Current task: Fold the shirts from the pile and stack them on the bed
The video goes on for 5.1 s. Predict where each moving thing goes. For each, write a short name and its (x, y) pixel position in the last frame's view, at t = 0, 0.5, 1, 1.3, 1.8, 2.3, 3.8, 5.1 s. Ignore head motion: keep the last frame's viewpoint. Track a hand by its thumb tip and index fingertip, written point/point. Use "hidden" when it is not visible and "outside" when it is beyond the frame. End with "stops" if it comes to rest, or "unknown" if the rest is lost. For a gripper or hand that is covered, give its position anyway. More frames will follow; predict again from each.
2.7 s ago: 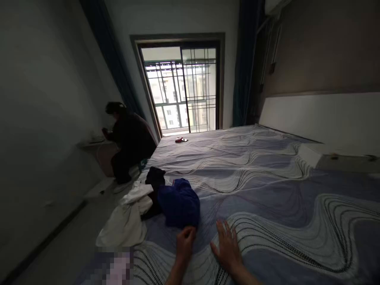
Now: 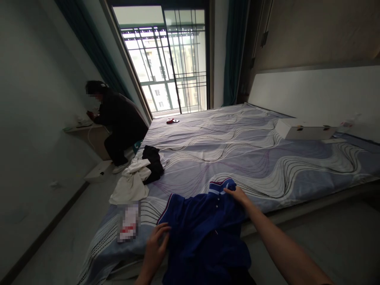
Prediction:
blue polo shirt: (205, 237) (212, 227) (200, 196) (199, 186) (200, 192) (205, 191) (205, 205) (206, 207)
left hand: (169, 233)/(173, 230) (197, 200)/(193, 195) (171, 169)/(171, 168) (182, 161)/(177, 154) (185, 175)/(183, 170) (186, 175)/(183, 170) (185, 231)/(187, 236) (183, 234)/(182, 224)
right hand: (227, 189)/(230, 189) (235, 195)/(235, 192) (216, 158)/(213, 157) (203, 154)/(206, 146) (209, 179)/(208, 175) unknown

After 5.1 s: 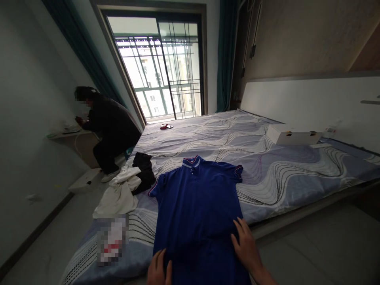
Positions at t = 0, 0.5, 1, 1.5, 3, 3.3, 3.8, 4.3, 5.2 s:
blue polo shirt: (199, 218) (194, 203) (195, 202) (194, 202) (195, 195) (194, 188) (194, 185) (192, 191) (200, 201)
left hand: (173, 250)/(173, 238) (181, 191)/(180, 183) (156, 178)/(153, 180) (158, 181)/(155, 181) (182, 171)/(179, 168) (182, 165)/(179, 165) (182, 157)/(181, 158) (179, 186)/(178, 178) unknown
right hand: (233, 234)/(232, 221) (197, 191)/(199, 181) (197, 186)/(200, 177) (197, 186)/(200, 177) (200, 173)/(201, 168) (200, 162)/(204, 158) (199, 155)/(201, 155) (198, 157)/(203, 152) (240, 166)/(241, 167)

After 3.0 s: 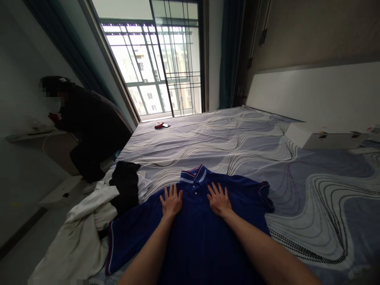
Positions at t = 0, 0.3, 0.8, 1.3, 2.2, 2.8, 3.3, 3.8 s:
blue polo shirt: (202, 234) (199, 219) (199, 211) (197, 225) (209, 238) (206, 241) (204, 237) (207, 221)
left hand: (181, 192)/(177, 186) (181, 181)/(177, 180) (181, 169)/(180, 169) (178, 219)/(175, 205) unknown
right hand: (208, 195)/(208, 185) (206, 176)/(212, 170) (204, 165)/(207, 165) (204, 168)/(209, 161) (267, 184)/(268, 185) (230, 206)/(224, 196) (231, 217)/(226, 202) (231, 215)/(225, 202)

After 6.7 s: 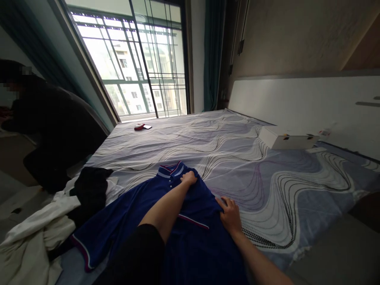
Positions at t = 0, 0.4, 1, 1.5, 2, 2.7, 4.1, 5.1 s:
blue polo shirt: (184, 236) (183, 235) (183, 241) (174, 252) (175, 256) (180, 256) (176, 261) (173, 238)
left hand: (198, 176)/(193, 175) (200, 174)/(193, 174) (190, 210)/(190, 197) (84, 244)/(67, 258) (89, 223)/(85, 227) (142, 242)/(146, 215) (116, 244)/(116, 239) (112, 247)/(121, 239)
right hand: (223, 210)/(215, 197) (225, 209)/(218, 196) (226, 208)/(221, 198) (225, 209)/(222, 200) (225, 208)/(222, 200) (225, 208)/(222, 199) (163, 213)/(168, 208) (130, 194)/(132, 188)

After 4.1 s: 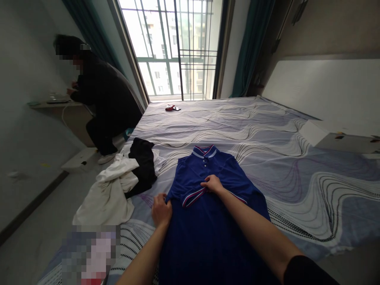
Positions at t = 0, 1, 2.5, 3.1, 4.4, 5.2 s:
blue polo shirt: (214, 222) (211, 205) (216, 225) (214, 226) (214, 218) (212, 206)
left hand: (168, 198)/(167, 195) (165, 199)/(170, 195) (168, 198)/(173, 195) stops
right hand: (201, 184)/(204, 181) (174, 164)/(174, 159) (186, 190)/(187, 178) (205, 191)/(203, 180) (195, 165)/(194, 159) (207, 147)/(207, 148)

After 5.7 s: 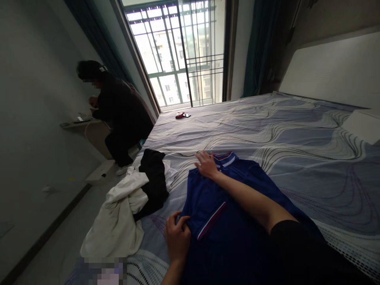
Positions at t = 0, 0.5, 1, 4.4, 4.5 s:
blue polo shirt: (240, 228) (244, 243) outside outside outside
left hand: (183, 223)/(191, 218) (183, 221)/(189, 217) (188, 273)/(176, 251) outside outside
right hand: (199, 165)/(198, 158) (216, 221)/(216, 201) outside outside outside

